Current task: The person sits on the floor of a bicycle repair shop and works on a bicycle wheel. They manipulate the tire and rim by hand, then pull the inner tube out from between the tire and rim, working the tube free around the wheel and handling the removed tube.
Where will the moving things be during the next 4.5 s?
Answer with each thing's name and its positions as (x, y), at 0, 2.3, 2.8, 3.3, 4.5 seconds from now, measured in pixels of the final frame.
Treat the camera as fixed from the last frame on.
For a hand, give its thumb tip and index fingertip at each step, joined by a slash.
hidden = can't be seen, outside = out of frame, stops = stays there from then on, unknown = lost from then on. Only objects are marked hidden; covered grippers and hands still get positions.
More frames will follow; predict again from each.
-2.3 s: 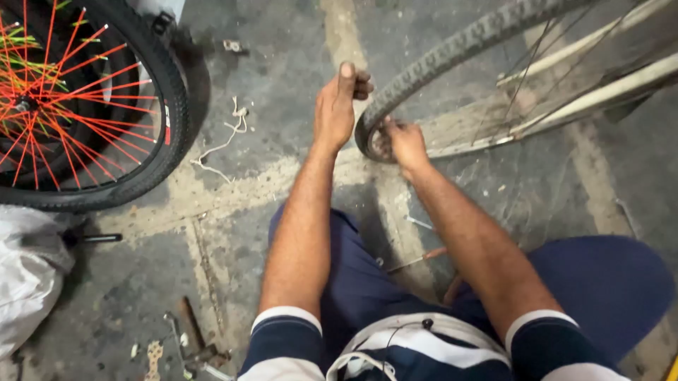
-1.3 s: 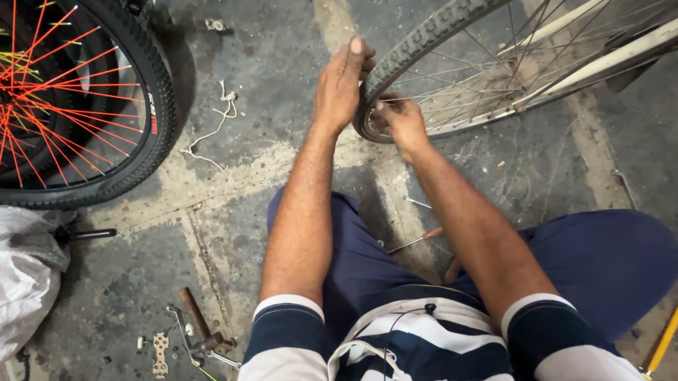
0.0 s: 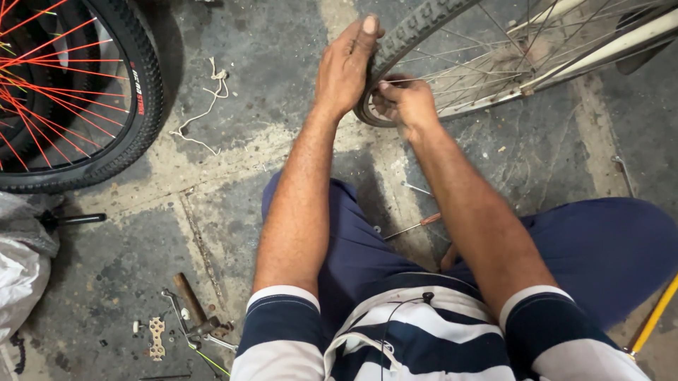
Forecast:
bicycle wheel with worn grey tire: (514, 44) hidden (464, 44) (534, 20) (569, 34)
screwdriver with dark red handle: (423, 192) (426, 192) (421, 190) (451, 129) (387, 80)
right hand: (382, 82)/(379, 79) (426, 219)/(426, 214) (420, 184)/(425, 182) (459, 140)/(465, 125) (413, 35)/(425, 26)

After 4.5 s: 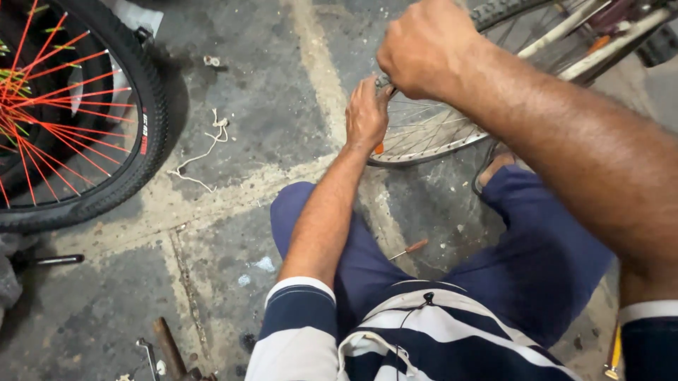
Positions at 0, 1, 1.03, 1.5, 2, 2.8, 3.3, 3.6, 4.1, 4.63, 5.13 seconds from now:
bicycle wheel with worn grey tire: (503, 79) (484, 91) (484, 92) (477, 86) (417, 128) (443, 99) (449, 90) (480, 75) (472, 77) (469, 74) (476, 75)
screwdriver with dark red handle: (396, 87) (428, 114) (427, 114) (424, 120) (418, 133) (421, 120) (411, 124) (416, 126) (420, 130) stops
thin screwdriver with orange handle: (408, 250) (408, 250) (408, 250) (408, 250) (408, 250) (401, 235) (469, 200) (561, 58) outside (491, 25) (491, 30)
left hand: (388, 90)/(379, 77) (373, 94)/(367, 82) (373, 94)/(366, 82) (382, 113)/(366, 110) (392, 103)/(392, 108) (400, 87)/(405, 85) (398, 85)/(401, 89) (411, 83)/(407, 80) (424, 89)/(417, 84) (422, 88)/(419, 88) (417, 86)/(414, 83)
right hand: (404, 69)/(411, 65) (423, 138)/(423, 117) (422, 140)/(422, 117) (421, 137)/(427, 118) (405, 199)/(409, 187) (400, 239)/(402, 241) (479, 212)/(470, 206) (594, 81)/(585, 62) outside (538, 27)/(531, 17) (519, 43)/(523, 45)

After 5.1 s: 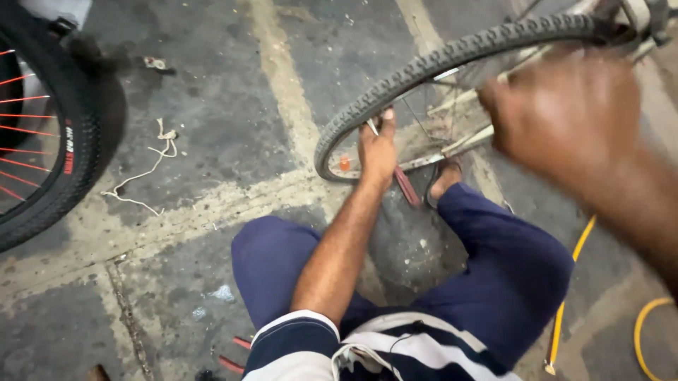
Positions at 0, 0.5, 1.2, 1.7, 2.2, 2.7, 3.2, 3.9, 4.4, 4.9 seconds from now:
bicycle wheel with worn grey tire: (445, 106) (451, 105) (449, 103) (456, 109) (457, 105) (458, 103) (457, 106) (468, 106) (467, 108) (471, 119)
screwdriver with dark red handle: (394, 165) (393, 162) (389, 156) (392, 159) (392, 161) (389, 160) (404, 147) stops
thin screwdriver with orange handle: (475, 90) (477, 132) (422, 134) (428, 150) (413, 171) (572, 80) (555, 45) (543, 98) (432, 132) (503, 167)
left hand: (387, 113)/(383, 108) (378, 117)/(380, 114) (374, 121)/(368, 119) (374, 118)/(376, 117) (375, 120)/(375, 118) (389, 147)/(347, 136) (411, 117)/(401, 79) (404, 120)/(403, 90) (394, 116)/(388, 96) (418, 114)/(401, 77)
right hand: (499, 103)/(503, 104) (502, 159)/(492, 141) (421, 150)/(425, 137) (437, 150)/(435, 157) (433, 184)/(427, 167) (592, 108)/(588, 80) (570, 50)/(556, 38) (578, 134)/(559, 99) (423, 151)/(422, 141) (489, 170)/(493, 152)

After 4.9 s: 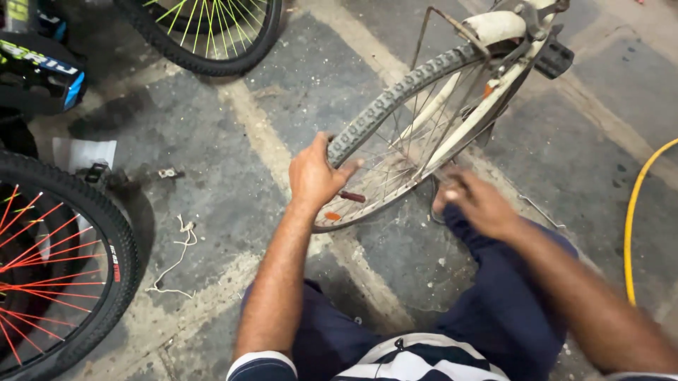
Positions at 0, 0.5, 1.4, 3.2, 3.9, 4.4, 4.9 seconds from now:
bicycle wheel with worn grey tire: (408, 148) (414, 141) (419, 133) hidden (413, 135) (425, 133) (391, 133)
screwdriver with dark red handle: (343, 195) (343, 195) (343, 195) (343, 195) (425, 213) (400, 206) (369, 196)
thin screwdriver with orange handle: (450, 182) (484, 68) (394, 155) (399, 283) (399, 321) stops
left hand: (360, 159)/(334, 134) (404, 106)/(377, 100) (373, 107)/(373, 104) unknown
right hand: (448, 185)/(449, 166) (505, 79)/(500, 64) (387, 171)/(385, 161) (389, 285)/(392, 278) (414, 222)/(420, 216) (417, 141)/(414, 145) (434, 138)/(434, 139)

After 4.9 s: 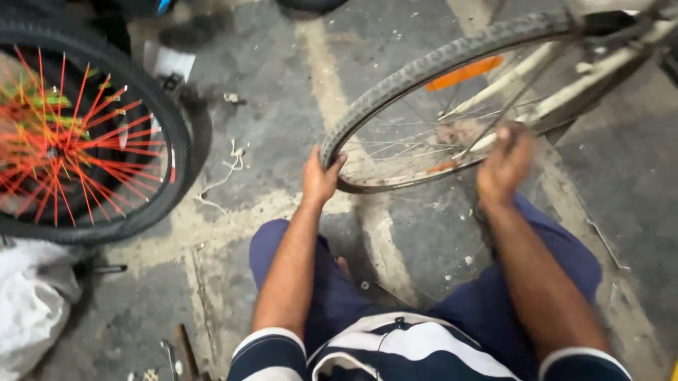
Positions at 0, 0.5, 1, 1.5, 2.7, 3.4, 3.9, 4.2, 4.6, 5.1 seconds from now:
bicycle wheel with worn grey tire: (456, 109) (455, 109) (446, 108) (441, 111) (452, 118) (459, 113) (473, 112) (476, 96) (443, 113) (445, 111)
screwdriver with dark red handle: (400, 166) (360, 140) (368, 118) (449, 76) (489, 119) (450, 151) hidden hidden hidden (330, 131)
left hand: (348, 152)/(323, 139) (356, 138)/(339, 127) (357, 137)/(341, 127) (386, 114)/(361, 100) (408, 111)/(373, 81) (416, 85)/(413, 60) (496, 59)/(465, 42) (349, 129)/(336, 118) (335, 155)/(319, 144) (340, 146)/(326, 135)
right hand: (501, 126)/(502, 127) (409, 131)/(424, 129) (385, 130)/(394, 130) (447, 95)/(465, 95) (489, 124)/(500, 115) (455, 140)/(468, 135) (494, 116)/(473, 129) (518, 98)/(491, 112) (442, 167)/(453, 155) (355, 137)/(363, 134)

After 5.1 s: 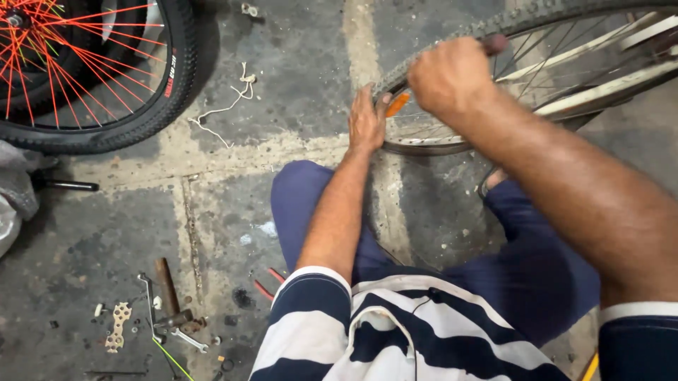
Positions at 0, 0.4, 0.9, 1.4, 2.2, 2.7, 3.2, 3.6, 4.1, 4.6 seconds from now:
bicycle wheel with worn grey tire: (514, 76) (518, 73) (532, 76) (537, 72) (537, 74) (549, 73) (564, 72) (507, 78) (514, 75) (512, 69)
screwdriver with dark red handle: (456, 59) (420, 85) (527, 63) (542, 49) outside (504, 117) (487, 115) (472, 113) (451, 110) (422, 65)
left hand: (388, 92)/(372, 78) (386, 102)/(369, 81) (422, 80)/(399, 55) (428, 74)/(409, 52) (532, 26)/(500, 16) (501, 32)/(512, 2) (563, 17)/outside (377, 98)/(358, 82) (391, 93)/(373, 84) (389, 97)/(379, 79)
right hand: (423, 83)/(429, 82) (400, 100)/(404, 97) (517, 76)/(528, 77) (488, 53)/(497, 59) outside/(598, 7) (507, 105)/(513, 105) (534, 84)/(509, 96) (564, 92)/(537, 97) (450, 120)/(456, 117) (397, 94)/(402, 86)

